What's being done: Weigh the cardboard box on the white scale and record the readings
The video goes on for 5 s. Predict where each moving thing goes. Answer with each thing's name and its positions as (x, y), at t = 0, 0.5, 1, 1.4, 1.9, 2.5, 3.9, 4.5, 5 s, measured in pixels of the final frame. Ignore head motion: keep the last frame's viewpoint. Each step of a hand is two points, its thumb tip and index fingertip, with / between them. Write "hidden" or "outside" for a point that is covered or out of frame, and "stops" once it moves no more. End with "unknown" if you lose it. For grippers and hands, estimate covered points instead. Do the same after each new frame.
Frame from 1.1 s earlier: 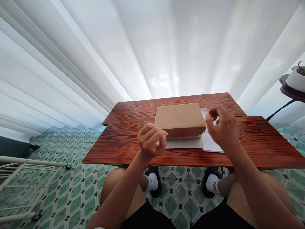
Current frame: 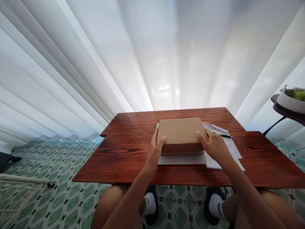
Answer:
brown cardboard box: (182, 134) (182, 134) (175, 132) (159, 128) (131, 134) (124, 141) stops
left hand: (164, 135)/(158, 128) (164, 136)/(160, 128) (156, 134)/(152, 126) (137, 129)/(135, 121) (104, 132)/(108, 127) (102, 141)/(106, 139) (121, 134)/(126, 128) (191, 168)/(192, 167) (197, 182)/(199, 177)
right hand: (199, 132)/(202, 131) (198, 133)/(201, 137) (188, 135)/(193, 134) (168, 137)/(176, 123) (140, 137)/(149, 128) (132, 143)/(141, 134) (159, 131)/(158, 132) (205, 137)/(204, 137) (221, 139)/(220, 135)

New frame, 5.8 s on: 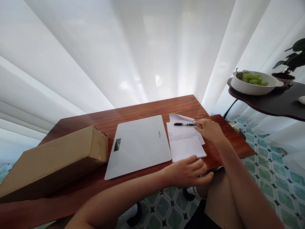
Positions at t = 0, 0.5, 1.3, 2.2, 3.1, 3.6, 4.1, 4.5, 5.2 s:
black pen: (185, 124) (184, 124) (212, 140) (210, 133) (209, 132) (209, 132) (209, 131) (211, 132) (187, 128)
left hand: (202, 176)/(212, 174) (200, 177)/(206, 170) (199, 178)/(203, 170) stops
right hand: (196, 127)/(194, 125) (191, 126)/(191, 124) (204, 128)/(208, 131) (197, 130)/(200, 136) (197, 131)/(200, 135) (197, 131)/(200, 136) (198, 132)/(200, 135) (200, 127)/(203, 134) (195, 130)/(195, 126)

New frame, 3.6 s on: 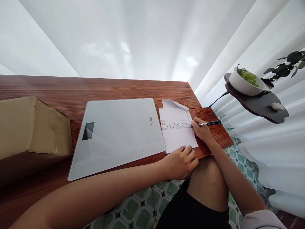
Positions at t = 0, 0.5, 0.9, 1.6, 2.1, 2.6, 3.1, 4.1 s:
black pen: (206, 124) (206, 123) (210, 124) (182, 117) (180, 118) (178, 124) stops
left hand: (191, 167)/(193, 160) (192, 166)/(193, 160) (191, 166)/(193, 160) (191, 166)/(193, 160) (192, 165)/(193, 161) (194, 164)/(194, 161) (195, 173)/(192, 169) (32, 183)/(59, 167)
right hand: (191, 122)/(193, 127) (192, 122)/(194, 126) (195, 118)/(197, 125) (188, 120)/(189, 116) (190, 119)/(187, 115) (189, 115)/(185, 121) (183, 118)/(182, 125) (181, 124)/(181, 126)

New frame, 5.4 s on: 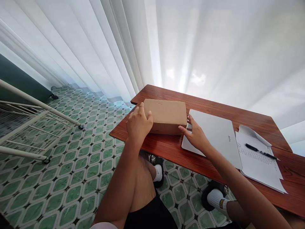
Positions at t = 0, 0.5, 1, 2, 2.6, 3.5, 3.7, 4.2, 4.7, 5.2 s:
brown cardboard box: (164, 116) (165, 116) (164, 115) (185, 111) (213, 116) (233, 127) (231, 128) (230, 130) stops
left hand: (149, 112)/(142, 103) (149, 113)/(140, 106) (147, 112)/(140, 105) (160, 112)/(159, 99) (187, 120)/(188, 106) (202, 122)/(204, 116) (201, 122)/(203, 116) (201, 124)/(203, 119) (198, 125)/(201, 121) (196, 125)/(201, 121)
right hand: (179, 127)/(187, 112) (178, 128)/(180, 114) (178, 128)/(179, 118) (204, 129)/(205, 121) (229, 138)/(231, 132) (254, 145)/(250, 145) (251, 146)/(248, 146) (249, 149)/(246, 145) (247, 150)/(252, 139) (251, 150)/(258, 138)

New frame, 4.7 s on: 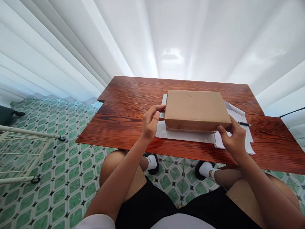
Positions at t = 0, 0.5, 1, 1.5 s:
left hand: (160, 111)/(166, 107) (160, 112)/(165, 107) (166, 130)/(175, 130) (202, 200)/(197, 201)
right hand: (217, 126)/(222, 113) (219, 125)/(226, 111) (229, 137)/(219, 139) (181, 171)/(188, 171)

